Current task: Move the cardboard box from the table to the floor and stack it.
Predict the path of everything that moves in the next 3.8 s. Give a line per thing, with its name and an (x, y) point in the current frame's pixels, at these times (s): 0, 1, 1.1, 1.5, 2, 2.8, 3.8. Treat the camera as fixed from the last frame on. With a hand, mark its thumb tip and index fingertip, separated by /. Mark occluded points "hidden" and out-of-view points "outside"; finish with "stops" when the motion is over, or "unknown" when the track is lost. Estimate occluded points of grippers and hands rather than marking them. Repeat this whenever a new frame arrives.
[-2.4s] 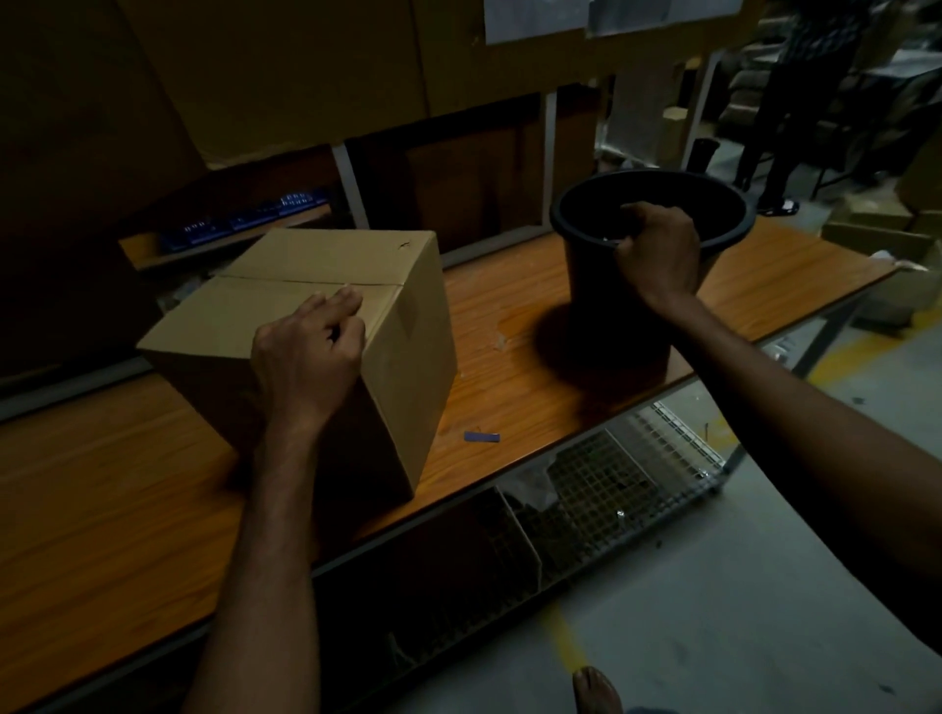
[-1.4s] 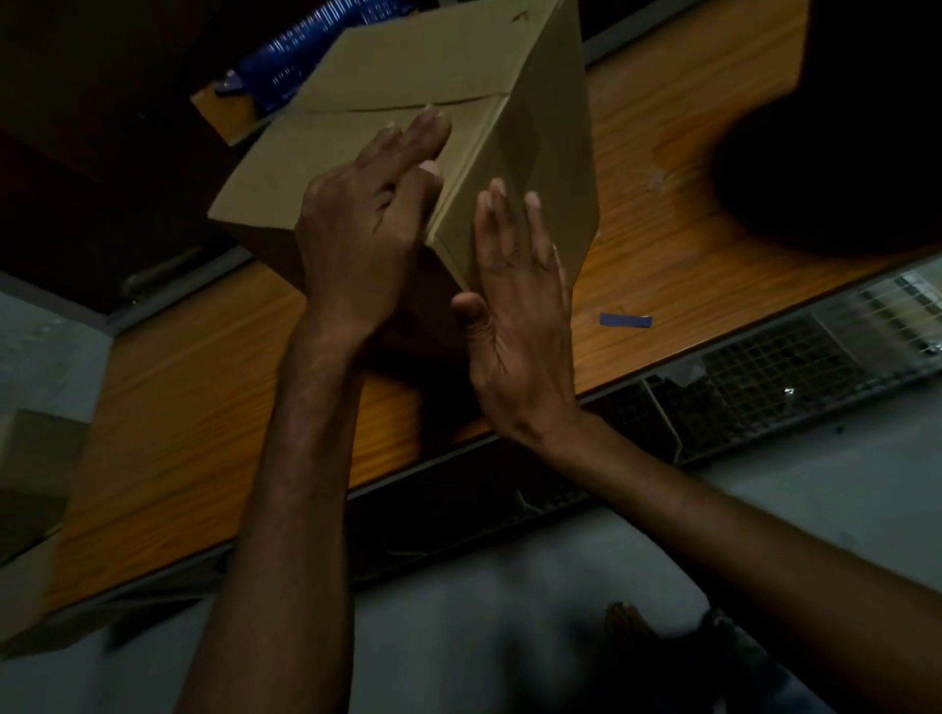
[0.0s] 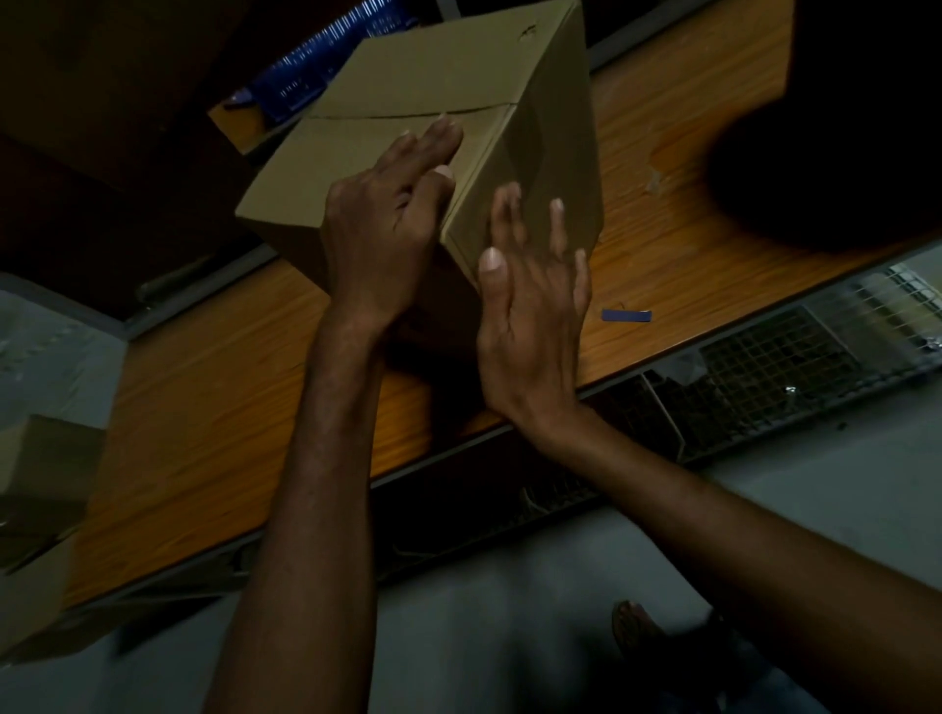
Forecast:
left hand: (434, 165)/(450, 122) (433, 165)/(446, 122) (433, 164)/(447, 123) (433, 164)/(448, 118) (434, 166)/(448, 121) (430, 168)/(445, 126) (404, 168)/(427, 145)
right hand: (499, 258)/(512, 196) (494, 224)/(534, 229) (501, 225)/(534, 230) (488, 217)/(530, 228) (507, 207)/(524, 226) (497, 238)/(526, 241) (529, 91)/(545, 56)

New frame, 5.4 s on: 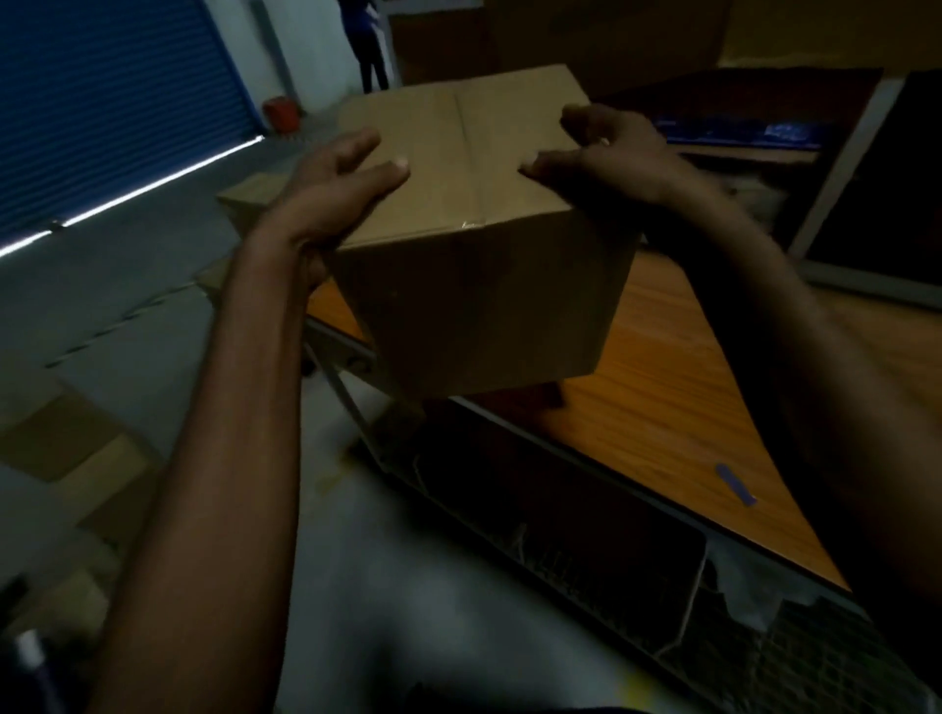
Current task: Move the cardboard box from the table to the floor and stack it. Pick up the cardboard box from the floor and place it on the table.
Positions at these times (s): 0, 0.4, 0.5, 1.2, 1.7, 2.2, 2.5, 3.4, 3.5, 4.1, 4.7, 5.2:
plain cardboard box: (474, 228) (163, 271) (99, 292) (104, 382) (55, 380) (54, 426) (46, 437) (53, 439) (50, 436) (49, 438) (49, 438) hidden
left hand: (374, 171)/(345, 136) (82, 310)/(42, 267) (33, 336)/outside (41, 377)/(17, 368) (11, 382)/outside (26, 429)/(6, 432) (23, 441)/(3, 446) (32, 448)/(14, 451) (19, 445)/(10, 450) (72, 356)/(74, 351) (146, 251)/(149, 244) (175, 233)/(181, 227)
right hand: (487, 171)/(538, 115) (144, 293)/(206, 198) (105, 317)/(151, 225) (90, 354)/(118, 320) (50, 354)/(68, 330) (53, 413)/(72, 391) (54, 425)/(68, 405) (71, 420)/(75, 406) (69, 414)/(76, 404) (102, 345)/(107, 337) (171, 251)/(177, 242) (193, 228)/(203, 222)

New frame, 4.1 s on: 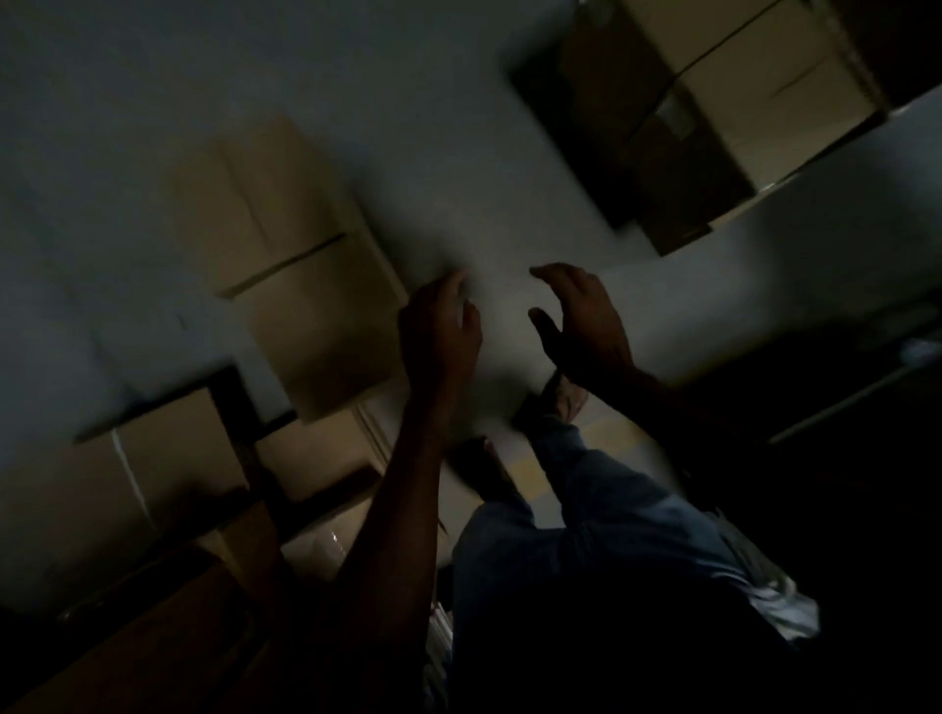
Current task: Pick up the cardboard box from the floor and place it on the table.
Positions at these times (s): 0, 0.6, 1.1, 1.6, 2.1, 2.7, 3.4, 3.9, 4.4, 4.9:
taped cardboard box with barcode label: outside outside outside outside outside outside outside outside outside (751, 241)
left hand: (465, 303)/(458, 273) (777, 25)/outside outside outside outside outside outside outside outside (909, 116)/outside
right hand: (538, 312)/(540, 274) (852, 75)/(881, 28) outside outside outside outside outside outside outside (836, 220)/(838, 325)

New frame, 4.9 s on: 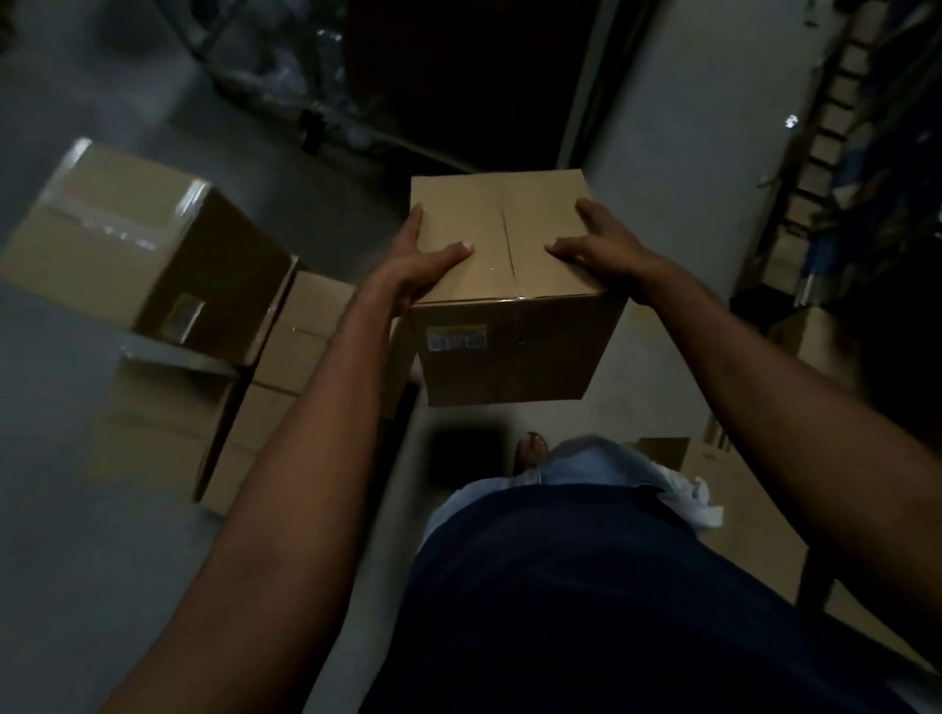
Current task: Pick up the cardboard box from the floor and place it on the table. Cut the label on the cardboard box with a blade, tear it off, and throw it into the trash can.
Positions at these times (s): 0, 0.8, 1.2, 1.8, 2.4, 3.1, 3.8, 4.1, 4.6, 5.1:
taped cardboard box with barcode label: (508, 280) (816, 59) outside outside outside outside outside outside outside outside
left hand: (481, 244)/(427, 203) outside outside outside outside outside outside outside outside outside
right hand: (554, 240)/(589, 198) outside outside outside outside outside outside outside outside outside

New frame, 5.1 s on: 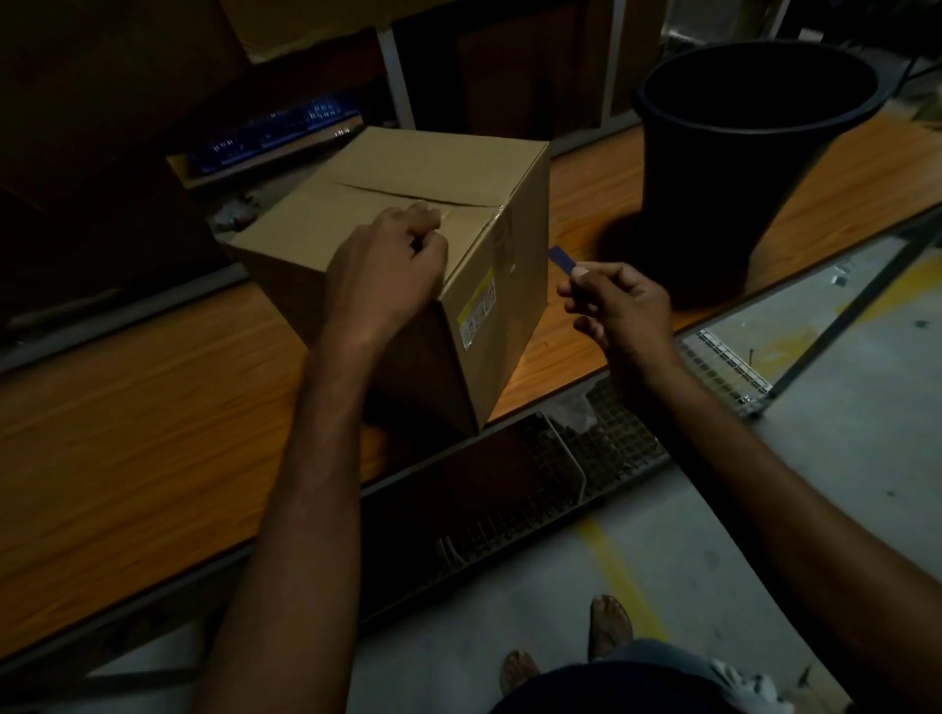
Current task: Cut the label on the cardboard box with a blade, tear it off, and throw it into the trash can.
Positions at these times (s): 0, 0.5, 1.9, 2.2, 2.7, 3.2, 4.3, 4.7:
taped cardboard box with barcode label: (412, 265) (418, 256) (424, 249) stops
small blue blade: (565, 262) (539, 287) (491, 351) (489, 347) (493, 348) (493, 343) (571, 337) (566, 342)
left hand: (435, 223)/(434, 197) (455, 209)/(458, 188) (445, 208)/(446, 186) stops
right hand: (580, 269)/(575, 272) (555, 294)/(548, 289) (495, 367)/(500, 350) (492, 366)/(498, 347) (499, 365)/(502, 350) (498, 361)/(501, 345) (573, 351)/(561, 347) (565, 358)/(555, 353)

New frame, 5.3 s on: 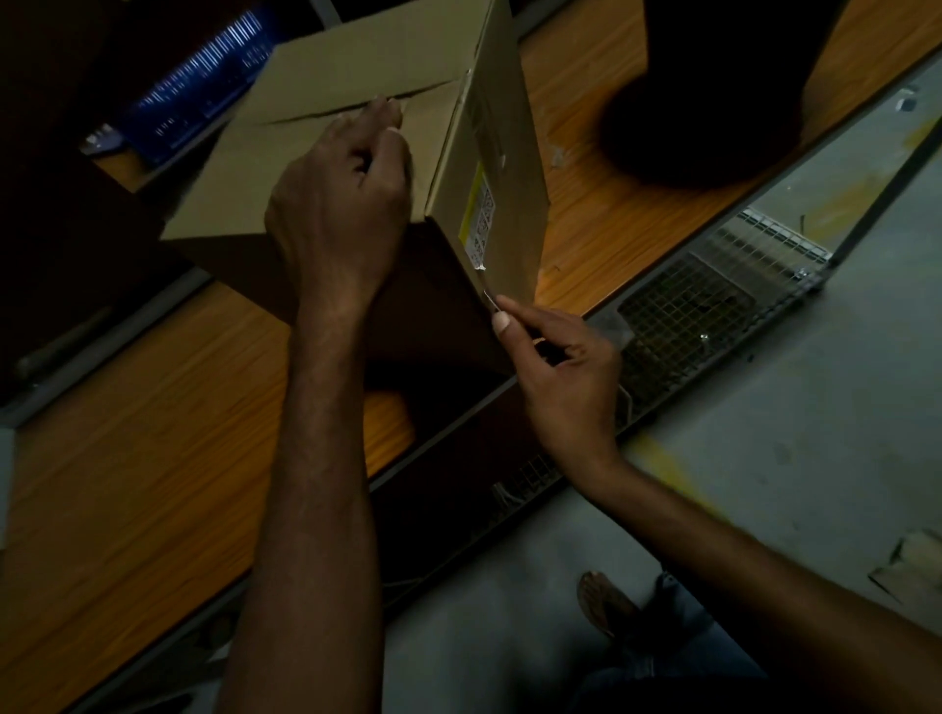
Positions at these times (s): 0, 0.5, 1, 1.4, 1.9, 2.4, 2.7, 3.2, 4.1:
small blue blade: (490, 296) (485, 286) (484, 281) (483, 284) (478, 280) (478, 272) (476, 274) (478, 272) (514, 268)
left hand: (373, 129)/(383, 136) (373, 128)/(378, 114) (377, 127)/(382, 95) (376, 128)/(383, 95) (377, 125)/(382, 95) (379, 129)/(389, 115) (375, 129)/(383, 97) (378, 131)/(381, 92) (382, 128)/(388, 92)
right hand: (507, 322)/(507, 299) (500, 302)/(500, 283) (497, 300)/(498, 281) (494, 304)/(497, 282) (489, 301)/(493, 279) (491, 295)/(494, 273) (489, 295)/(492, 272) (490, 296)/(493, 274) (528, 286)/(528, 267)

